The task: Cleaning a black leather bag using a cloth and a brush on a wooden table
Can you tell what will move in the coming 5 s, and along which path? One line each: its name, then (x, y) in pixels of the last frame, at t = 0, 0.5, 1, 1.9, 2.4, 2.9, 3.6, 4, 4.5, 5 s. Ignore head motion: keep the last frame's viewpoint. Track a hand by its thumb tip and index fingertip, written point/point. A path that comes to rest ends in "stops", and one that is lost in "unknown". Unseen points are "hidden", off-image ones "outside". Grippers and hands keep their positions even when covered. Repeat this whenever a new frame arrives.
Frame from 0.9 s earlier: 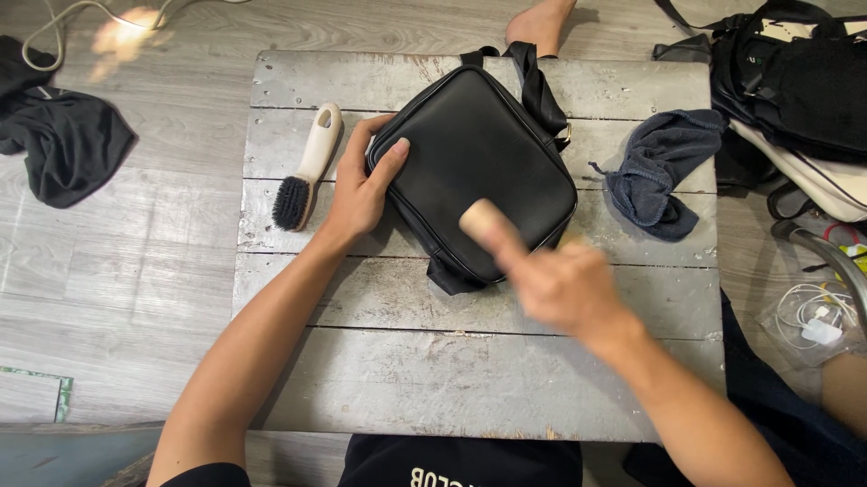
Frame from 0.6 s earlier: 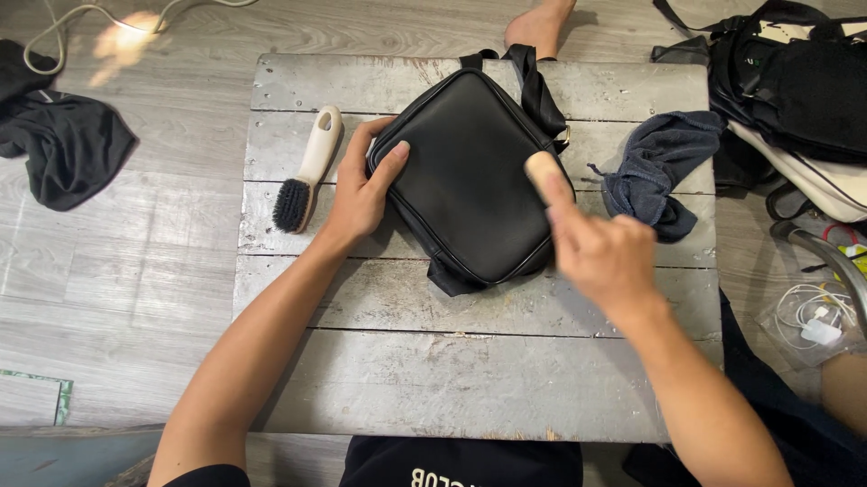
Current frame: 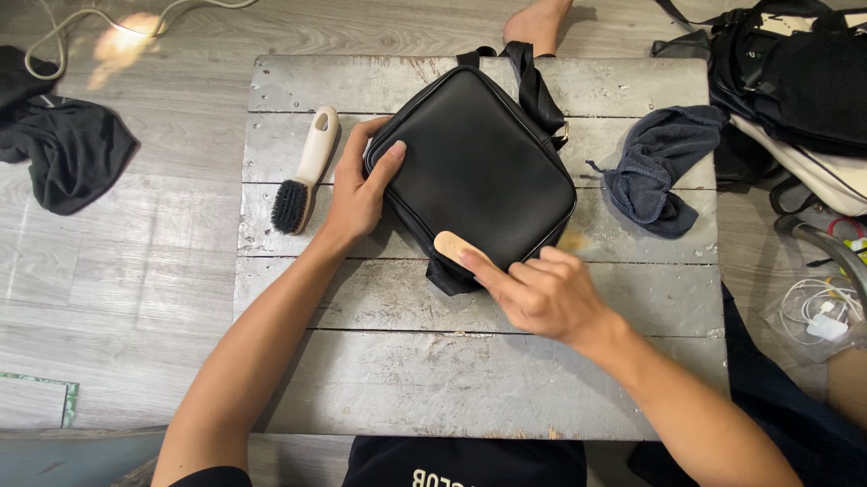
black leather bag: (470, 173) (470, 174) (471, 176) (469, 176) (469, 177) (470, 177) (468, 177) (467, 177) (471, 180) (484, 197)
small wooden brush: (469, 257) (491, 233) (525, 198) (542, 186) (526, 200) (476, 247) (562, 186) (566, 201) (514, 230) (473, 277)
left hand: (404, 145)/(395, 120) (402, 145)/(396, 121) (404, 145)/(395, 119) (405, 145)/(396, 119) (404, 146)/(395, 119) (404, 146)/(395, 119) (403, 145)/(395, 119) (401, 145)/(395, 118) (409, 159)/(396, 110) (410, 197)/(406, 138)
right hand: (486, 279)/(462, 257) (512, 254)/(484, 222) (545, 217)/(518, 176) (551, 215)/(535, 179) (540, 225)/(517, 189) (499, 268)/(470, 249) (576, 212)/(558, 171) (576, 238)/(552, 186) (534, 260)/(497, 205) (503, 294)/(465, 276)

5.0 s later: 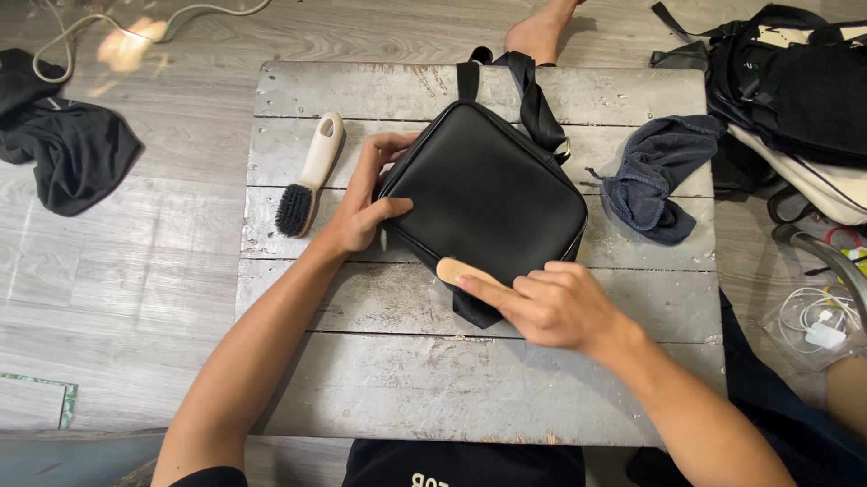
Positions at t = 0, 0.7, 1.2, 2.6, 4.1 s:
black leather bag: (484, 202) (482, 214) (489, 224) (492, 218) (496, 219)
small wooden brush: (473, 280) (495, 235) (549, 184) (433, 267) (469, 277)
left hand: (411, 200)/(407, 143) (407, 213)/(420, 137) (423, 225)/(442, 142) (416, 186)/(435, 134) (438, 209)/(446, 155)
right hand: (502, 297)/(465, 279) (511, 256)/(487, 236) (549, 215)/(540, 173) (463, 278)/(425, 262) (495, 294)/(468, 274)

